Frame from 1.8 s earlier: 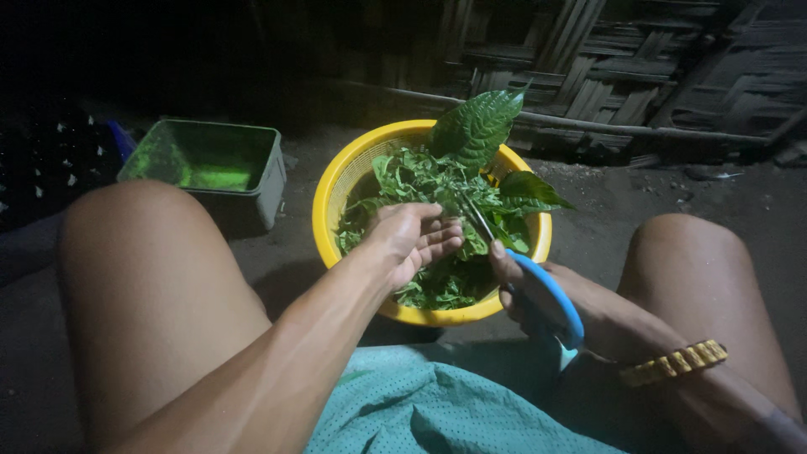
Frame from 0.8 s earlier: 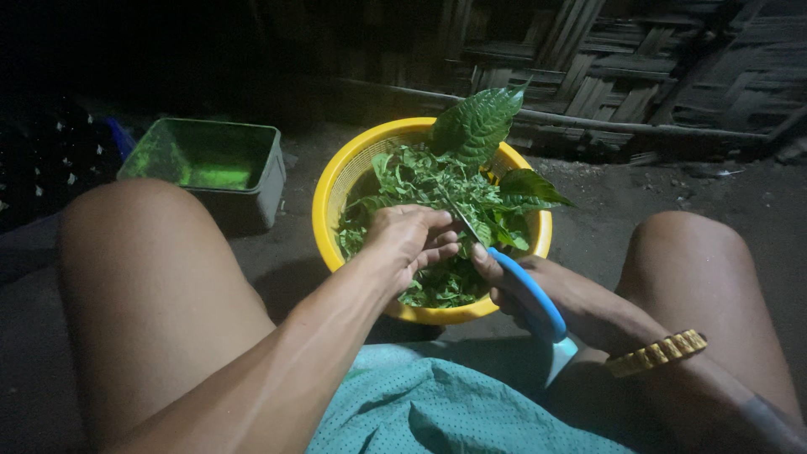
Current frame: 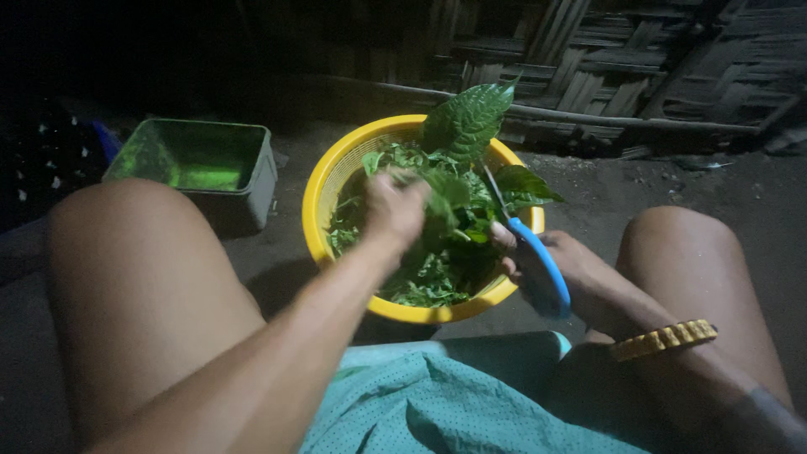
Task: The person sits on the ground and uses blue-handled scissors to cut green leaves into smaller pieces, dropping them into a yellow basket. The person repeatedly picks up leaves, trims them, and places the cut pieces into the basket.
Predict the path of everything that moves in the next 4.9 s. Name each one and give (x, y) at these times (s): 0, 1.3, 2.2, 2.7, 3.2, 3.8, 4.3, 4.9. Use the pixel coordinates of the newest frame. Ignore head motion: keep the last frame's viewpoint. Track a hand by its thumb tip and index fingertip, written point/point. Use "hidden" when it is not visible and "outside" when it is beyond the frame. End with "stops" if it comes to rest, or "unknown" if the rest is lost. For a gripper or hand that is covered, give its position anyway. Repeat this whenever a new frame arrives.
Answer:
blue-handled scissors: (523, 238) (530, 226) (520, 239) (511, 240) (505, 244) (508, 242) (506, 248) (502, 255)
medium green leaf: (440, 199) (437, 207) stops
left hand: (422, 188)/(422, 183) (420, 208)/(425, 199) (427, 210)/(432, 199) (428, 208)/(431, 200) (431, 210)/(433, 200) (431, 207)/(433, 197) (430, 205)/(427, 198) (431, 211)/(409, 190)
right hand: (497, 231)/(512, 273) (511, 200)/(512, 255) (502, 217)/(506, 269) (490, 223)/(504, 273) (485, 238)/(506, 284) (488, 245)/(517, 292) (486, 244)/(514, 293) (483, 238)/(490, 292)

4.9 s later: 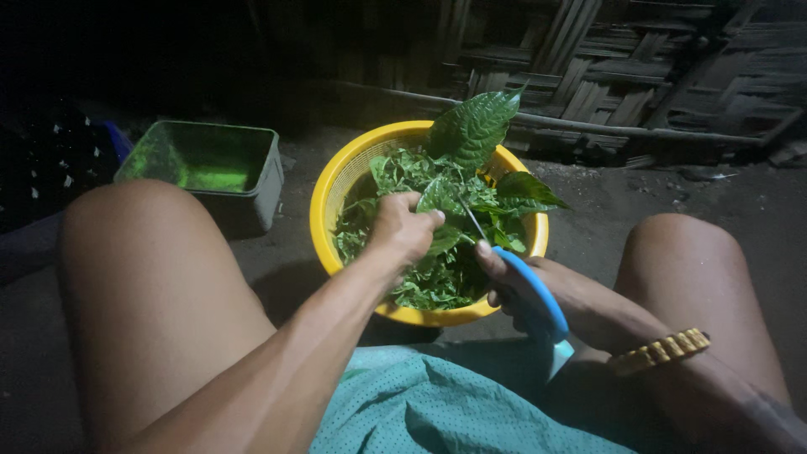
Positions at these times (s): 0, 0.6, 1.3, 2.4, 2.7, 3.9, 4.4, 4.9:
blue-handled scissors: (511, 264) (506, 260) (518, 267) (512, 261) (508, 265) (520, 261) (529, 263) (544, 206)
medium green leaf: (441, 216) (440, 221) (437, 220) (433, 220) (428, 219) (438, 249) (442, 239) (468, 222)
left hand: (439, 217)/(418, 196) (440, 212)/(438, 212) (432, 211)/(402, 202) (425, 208)/(408, 206) (424, 211)/(402, 206) (444, 229)/(451, 226) (446, 227)/(446, 220) (457, 208)/(452, 224)
right hand: (492, 246)/(498, 300) (480, 263)/(516, 308) (489, 268)/(510, 289) (484, 269)/(522, 295) (480, 274)/(514, 288) (498, 249)/(510, 294) (504, 254)/(538, 307) (513, 223)/(502, 239)

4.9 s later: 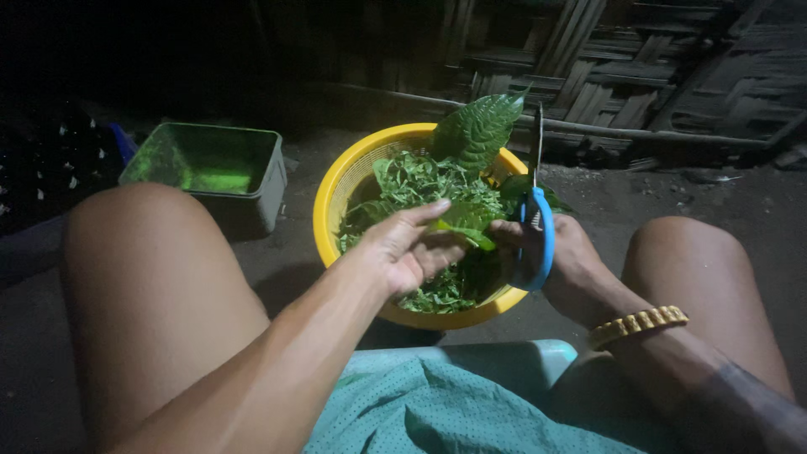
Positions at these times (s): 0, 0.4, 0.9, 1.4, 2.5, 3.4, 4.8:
blue-handled scissors: (537, 207) (526, 235) (512, 258) (511, 255) (514, 257) (511, 255) (512, 264)
medium green leaf: (463, 223) (441, 220) (436, 215) (436, 214) (441, 228) (444, 230) (445, 234)
left hand: (451, 209)/(447, 225) (426, 217)/(421, 217) (422, 215)/(418, 210) (422, 214)/(417, 210) (435, 224)/(432, 219) (445, 224)/(450, 221) (445, 225)/(449, 234)
right hand: (507, 224)/(496, 240) (493, 251)/(507, 275) (488, 258)/(519, 301) (494, 255)/(523, 305) (496, 262)/(525, 294) (491, 258)/(525, 302) (496, 247)/(509, 291)

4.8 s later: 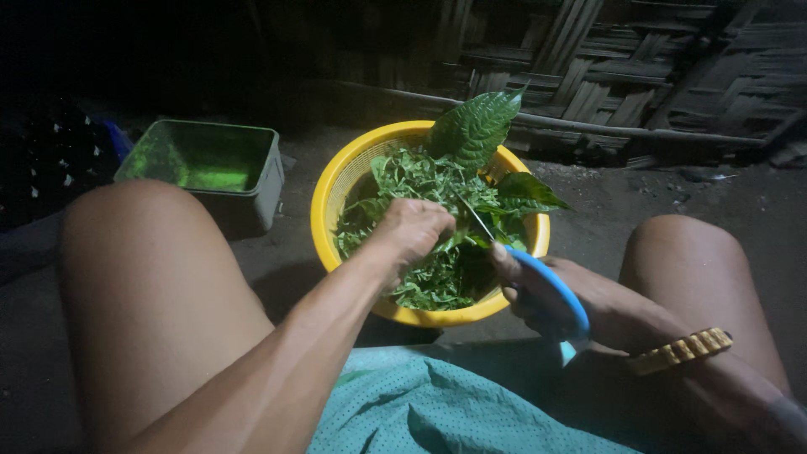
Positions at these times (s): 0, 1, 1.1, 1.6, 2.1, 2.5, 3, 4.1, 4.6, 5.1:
medium green leaf: (451, 233) (447, 234) (446, 231) (447, 224) (448, 222) (448, 222) (447, 219) (448, 213) stops
left hand: (452, 225)/(455, 233) (452, 223)/(454, 219) (449, 221)/(449, 220) (434, 218)/(434, 218) (440, 217)/(439, 217) (443, 215)/(441, 213) (442, 213)/(441, 209) (439, 221)/(442, 220) (441, 219)/(443, 217) (441, 216)/(436, 209)

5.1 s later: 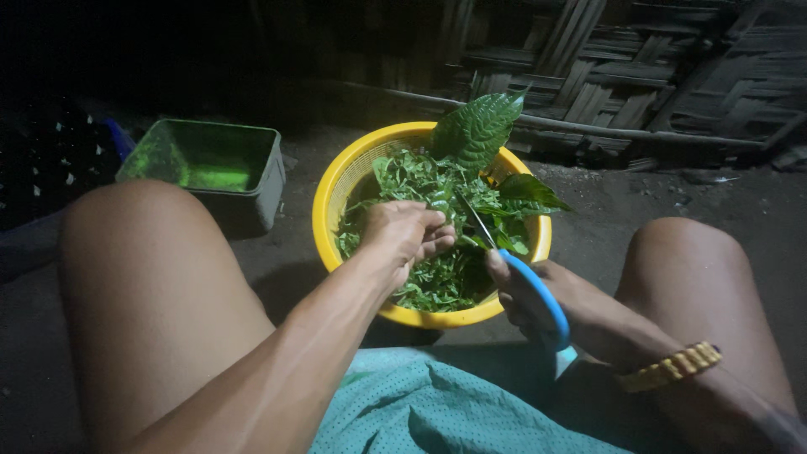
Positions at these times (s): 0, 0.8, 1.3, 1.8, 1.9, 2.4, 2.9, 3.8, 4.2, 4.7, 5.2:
blue-handled scissors: (511, 264) (507, 273) (509, 270) (498, 265) (505, 266) (520, 254) (516, 228) (510, 186) (512, 242) (547, 235) (542, 237)
medium green leaf: (443, 209) (440, 212) (440, 212) (436, 226) hidden hidden hidden hidden hidden hidden hidden
large broad green leaf: hidden hidden hidden hidden hidden (486, 253) (455, 191) (436, 213) (418, 213) (427, 250) (429, 251)
left hand: (438, 215)/(434, 208) (436, 220)/(436, 212) (434, 214)/(433, 208) (431, 229)/(433, 221) (425, 230)/(432, 219) (473, 242)/(478, 227) (414, 144)/(417, 138) (431, 171)/(430, 184) (415, 166)/(416, 165) (452, 218)/(449, 211) (453, 222)/(453, 224)
right hand: (494, 250)/(511, 305) (489, 254)/(509, 319) (489, 255)/(508, 317) (472, 270)/(507, 306) (480, 279)/(510, 311) (495, 269)/(511, 298) (485, 245)/(498, 273) (470, 219)/(473, 226) (492, 272)/(482, 264) (530, 205)/(514, 257) (521, 215)/(520, 272)

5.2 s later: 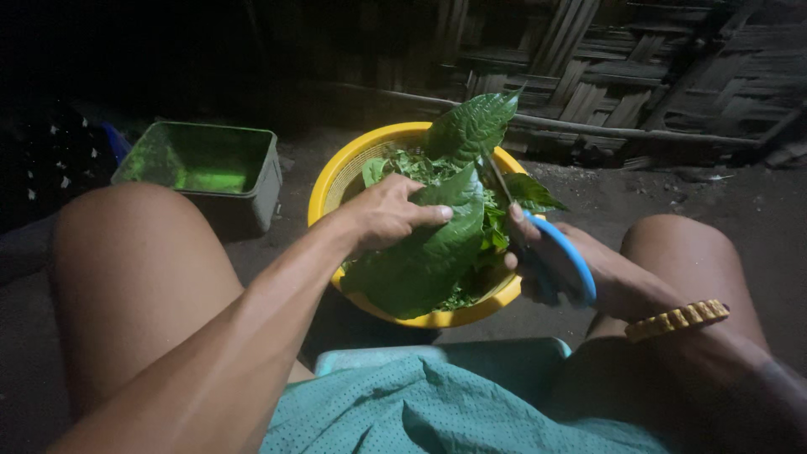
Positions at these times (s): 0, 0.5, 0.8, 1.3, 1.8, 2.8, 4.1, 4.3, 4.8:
blue-handled scissors: (536, 231) (529, 237) (535, 238) (535, 251) (536, 253) (521, 251) (513, 229) (521, 214) (524, 242)
large broad green leaf: (425, 246) (424, 247) (423, 246) (422, 248) (421, 248) (422, 230) (437, 233) (436, 232) (435, 223)
left hand: (448, 217)/(449, 220) (450, 216)/(450, 218) (448, 213)/(449, 215) (449, 213)/(449, 216) (448, 210)/(453, 209) (433, 183)/(434, 187) (443, 182)/(447, 186) (443, 181)/(446, 185) (419, 163)/(381, 167)
right hand: (515, 209)/(515, 266) (511, 223)/(517, 271) (522, 226)/(522, 276) (516, 235)/(521, 285) (517, 238)/(517, 291) (502, 247)/(509, 276) (493, 223)/(506, 266) (502, 208)/(507, 247) (507, 249)/(534, 281)

